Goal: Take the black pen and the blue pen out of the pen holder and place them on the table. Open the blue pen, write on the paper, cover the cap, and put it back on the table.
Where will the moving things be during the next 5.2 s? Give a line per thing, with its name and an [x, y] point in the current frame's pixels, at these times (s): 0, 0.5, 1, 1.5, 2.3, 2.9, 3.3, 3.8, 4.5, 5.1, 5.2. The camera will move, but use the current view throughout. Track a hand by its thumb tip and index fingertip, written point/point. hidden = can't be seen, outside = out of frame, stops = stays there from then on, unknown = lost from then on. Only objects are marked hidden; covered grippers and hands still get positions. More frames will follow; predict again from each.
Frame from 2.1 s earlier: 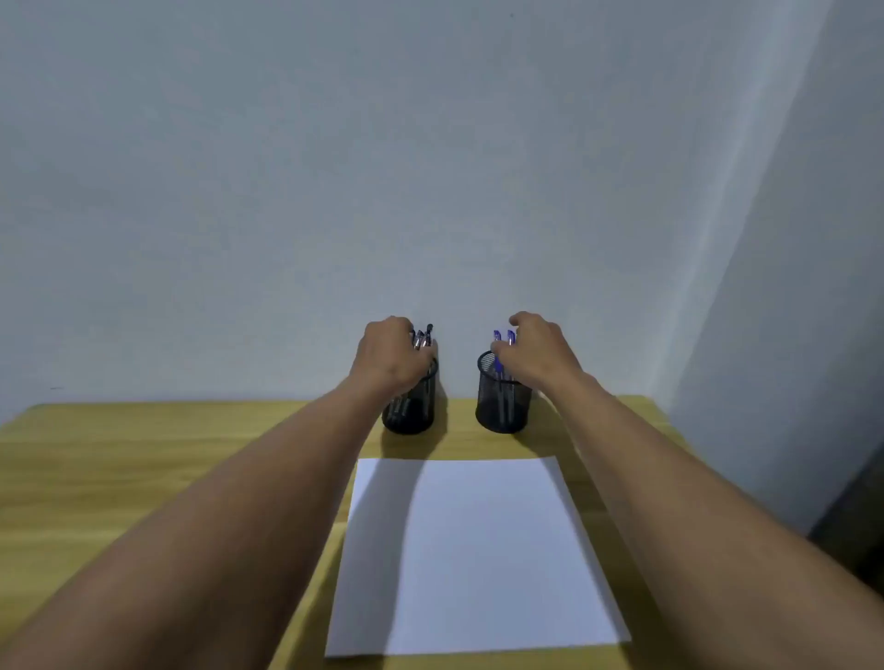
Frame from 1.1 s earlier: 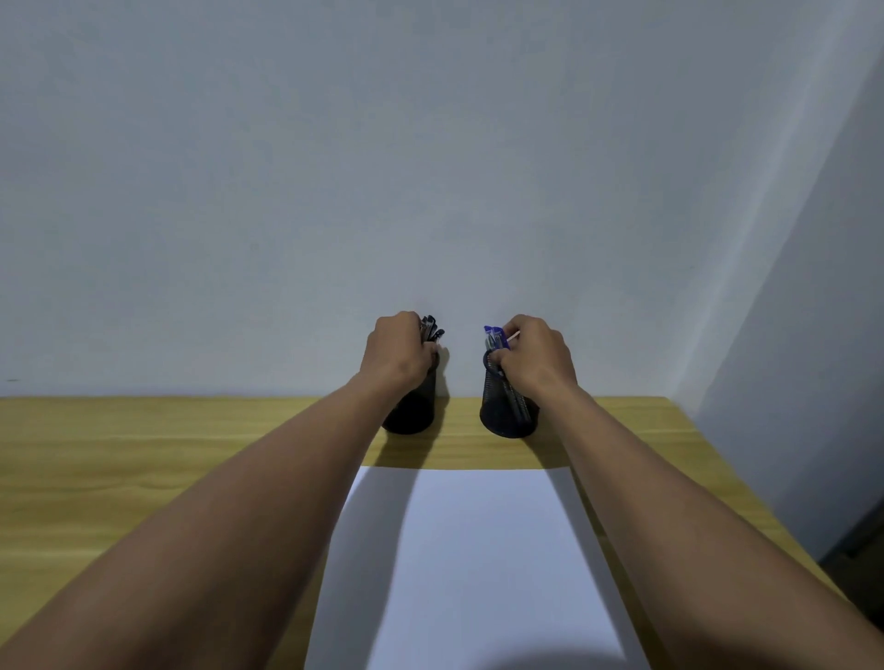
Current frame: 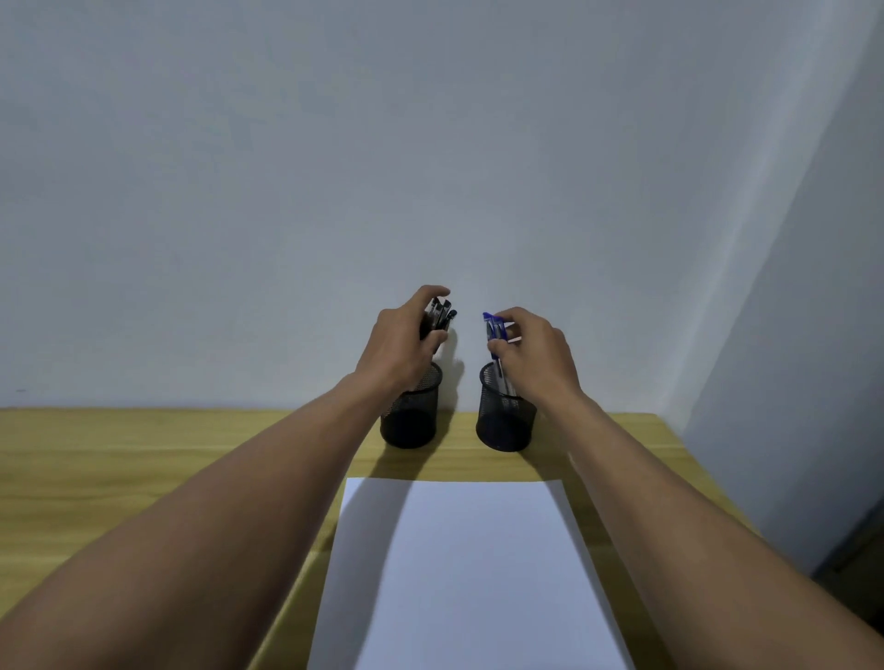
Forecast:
bunch of black pens: [428, 338] [421, 331] [419, 420] [424, 463] [381, 483] stops
blue pen: [497, 352] [538, 341] [535, 422] [523, 460] [539, 465] [549, 453] [528, 465] [500, 451] [473, 457] [454, 462] [500, 458]
blue pen: [504, 352] [550, 338] [540, 419] [528, 455] [546, 460] stops
blue pen cap: hidden hidden hidden hidden [510, 465] [502, 445] [462, 459] [418, 459] [396, 467] [379, 471] [333, 457]
left hand: [441, 330]/[446, 292] [453, 320]/[466, 282] [426, 426]/[446, 404] [435, 456]/[441, 440] [498, 462]/[508, 462] [489, 446]/[500, 437] [449, 477]/[457, 447] [413, 467]/[421, 446] [391, 467]/[398, 467] [363, 463]/[371, 473] [328, 457]/[337, 460]
right hand: [497, 338]/[491, 317] [526, 317]/[508, 290] [536, 426]/[507, 412] [532, 446]/[503, 423] [574, 464]/[546, 458] [571, 464]/[571, 457] [503, 459]/[502, 460] [441, 453]/[439, 454] [420, 462]/[421, 466] [416, 459]/[413, 467] [454, 450]/[446, 466]

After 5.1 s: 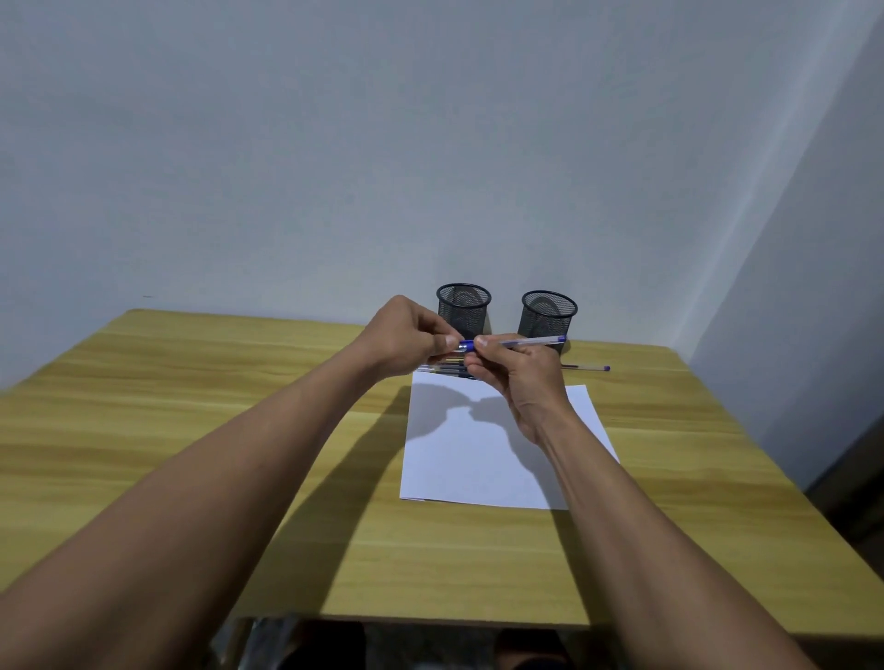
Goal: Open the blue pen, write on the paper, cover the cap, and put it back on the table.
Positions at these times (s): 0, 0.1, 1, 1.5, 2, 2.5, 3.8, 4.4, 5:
blue pen: [512, 343] [545, 344] [498, 387] [487, 366] [459, 370] [462, 370] [468, 364] [499, 354] [525, 349]
blue pen cap: [456, 347] [420, 337] [405, 376] [401, 383] [401, 383] [401, 383] [401, 383] [403, 370] [464, 353]
left hand: [443, 342]/[451, 346] [416, 337]/[423, 339] [400, 379]/[403, 370] [425, 428]/[411, 417] [423, 425]/[400, 402] [423, 426]/[401, 401] [426, 426]/[401, 413] [392, 370]/[396, 370] [456, 356]/[460, 351]
right hand: [483, 340]/[480, 346] [510, 338]/[504, 349] [473, 385]/[466, 393] [459, 373]/[454, 381] [433, 383]/[436, 390] [432, 382]/[436, 388] [441, 371]/[442, 378] [473, 351]/[471, 358] [494, 347]/[496, 345]

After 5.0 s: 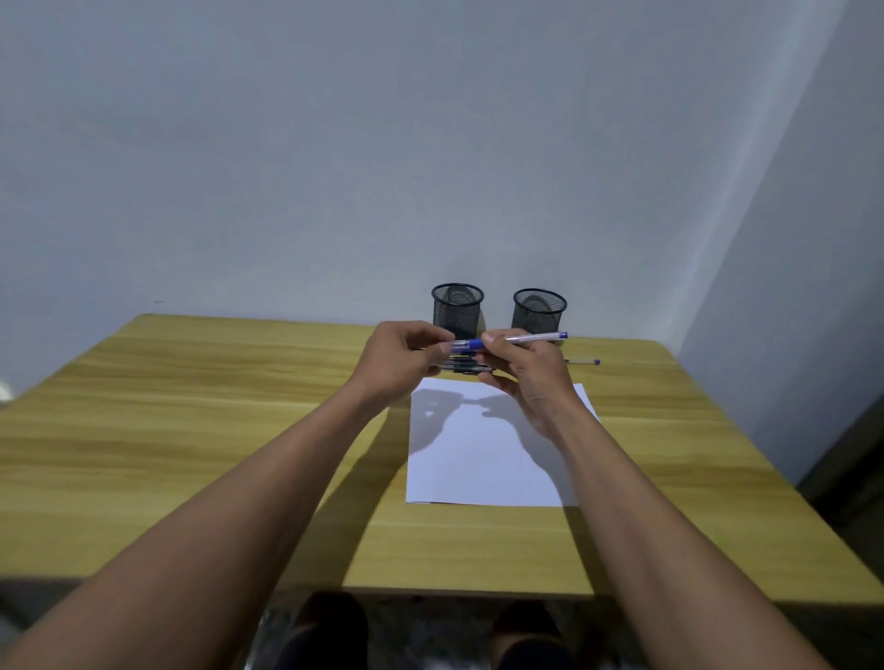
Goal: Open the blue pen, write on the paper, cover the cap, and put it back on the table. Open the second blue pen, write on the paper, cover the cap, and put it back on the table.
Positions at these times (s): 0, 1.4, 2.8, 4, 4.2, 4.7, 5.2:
blue pen: [511, 340] [543, 342] [677, 382] stops
blue pen: [572, 362] [572, 362] [572, 362] [570, 337] [553, 335] [509, 327] [477, 332]
blue pen cap: [454, 345] [505, 335] [670, 369] [665, 363] stops
blue pen cap: [525, 358] [525, 358] [525, 358] [532, 334] [511, 332] [458, 330] [427, 338]
left hand: [447, 348]/[450, 344] [496, 334]/[499, 326] [624, 377]/[612, 357] [527, 334]/[531, 329] [507, 339]/[507, 327] [455, 338]/[455, 322] [420, 341]/[425, 337]
right hand: [482, 339]/[484, 337] [555, 347]/[550, 342] [658, 362]/[667, 354] [584, 339]/[590, 326] [558, 332]/[561, 332] [481, 326]/[482, 327] [444, 334]/[443, 336]

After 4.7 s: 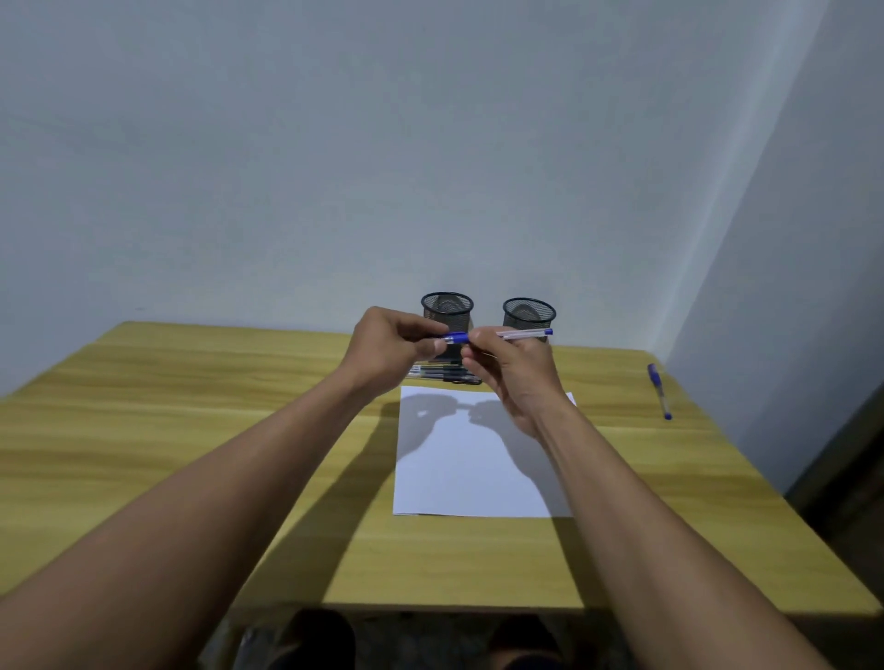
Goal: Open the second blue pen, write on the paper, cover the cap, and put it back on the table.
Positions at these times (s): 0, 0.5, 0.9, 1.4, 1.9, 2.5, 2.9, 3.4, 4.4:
blue pen: [497, 336] [465, 341] [466, 339] [451, 381] [449, 388] [447, 391] [449, 393] [456, 391] [468, 373]
blue pen cap: [446, 338] [415, 347] [375, 346] [385, 384] [391, 396] stops
left hand: [442, 346]/[443, 331] [407, 349]/[412, 345] [364, 359]/[368, 356] [382, 388]/[382, 382] [397, 430]/[391, 409] [398, 431]/[396, 412] [398, 431]/[397, 413] [396, 431]/[397, 414] [384, 388]/[377, 388]
right hand: [469, 335]/[470, 335] [432, 342]/[431, 344] [436, 342]/[435, 346] [429, 381]/[423, 390] [421, 396]/[423, 404] [421, 393]/[422, 397] [423, 402]/[423, 409] [431, 395]/[430, 407] [444, 372]/[438, 382]

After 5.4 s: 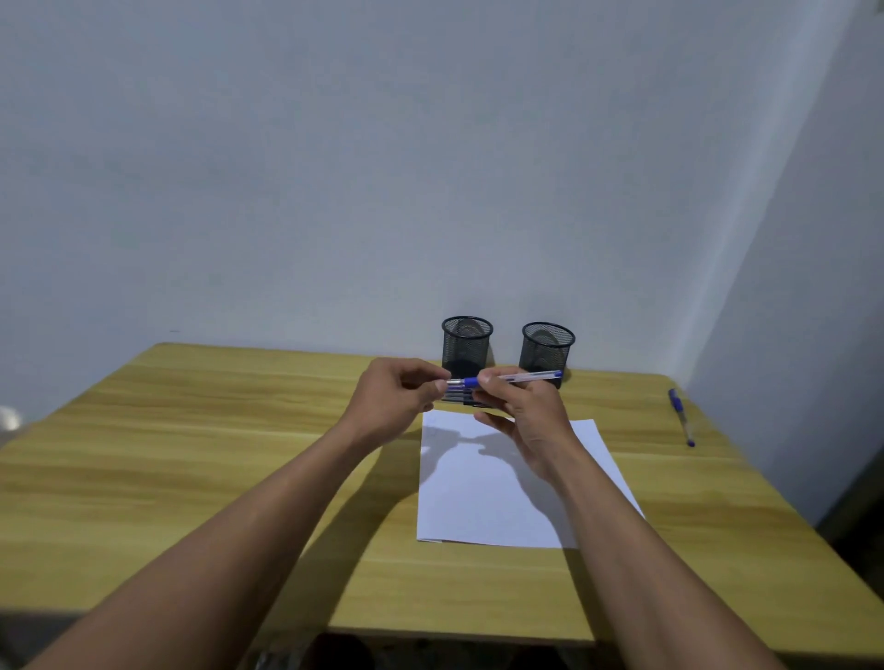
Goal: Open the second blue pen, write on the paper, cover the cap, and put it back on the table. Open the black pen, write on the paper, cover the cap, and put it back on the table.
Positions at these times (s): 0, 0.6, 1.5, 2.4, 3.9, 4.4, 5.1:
blue pen: [504, 378] [511, 375] [585, 381] [714, 432] stops
black pen: hidden hidden hidden hidden [463, 401] [469, 371] [511, 362]
blue pen cap: [452, 384] [461, 376] [547, 360] [699, 408] [690, 409] stops
black pen cap: hidden hidden hidden hidden [486, 403] [497, 376] [456, 376]
left hand: [442, 384]/[446, 380] [450, 376]/[456, 373] [536, 360]/[528, 351] [674, 426]/[656, 410] [431, 395]/[441, 392] [420, 365]/[445, 365] [450, 373]/[456, 380]
right hand: [478, 377]/[480, 377] [480, 371]/[481, 370] [598, 391]/[593, 391] [713, 429]/[714, 443] [500, 399]/[486, 398] [498, 379]/[483, 368] [483, 376]/[480, 368]

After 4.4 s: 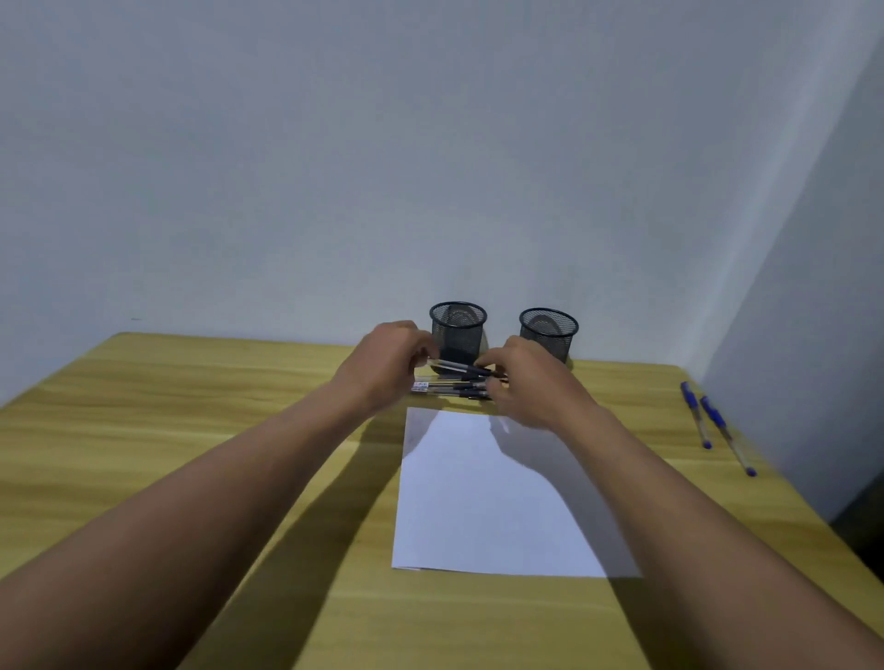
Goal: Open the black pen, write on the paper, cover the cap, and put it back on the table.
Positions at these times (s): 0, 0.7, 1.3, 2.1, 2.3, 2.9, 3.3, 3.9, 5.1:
black pen: [459, 367] [506, 361] [472, 360] [458, 376] [463, 371] [469, 395] [461, 418] [457, 429] [466, 430]
black pen cap: [490, 373] [440, 377] [410, 372] [400, 382] [404, 376] [377, 405] [393, 409] stops
left hand: [403, 360]/[432, 360] [434, 373]/[440, 382] [404, 370]/[408, 370] [395, 376]/[398, 379] [398, 373]/[403, 370] [373, 404]/[375, 398] [385, 408]/[383, 395] [404, 483]/[396, 446] [404, 483]/[396, 448]
right hand: [492, 376]/[475, 363] [473, 377]/[468, 368] [431, 360]/[429, 366] [423, 372]/[422, 377] [425, 367]/[426, 372] [439, 391]/[433, 398] [433, 418]/[426, 424] [419, 435]/[424, 450] [433, 440]/[437, 451]

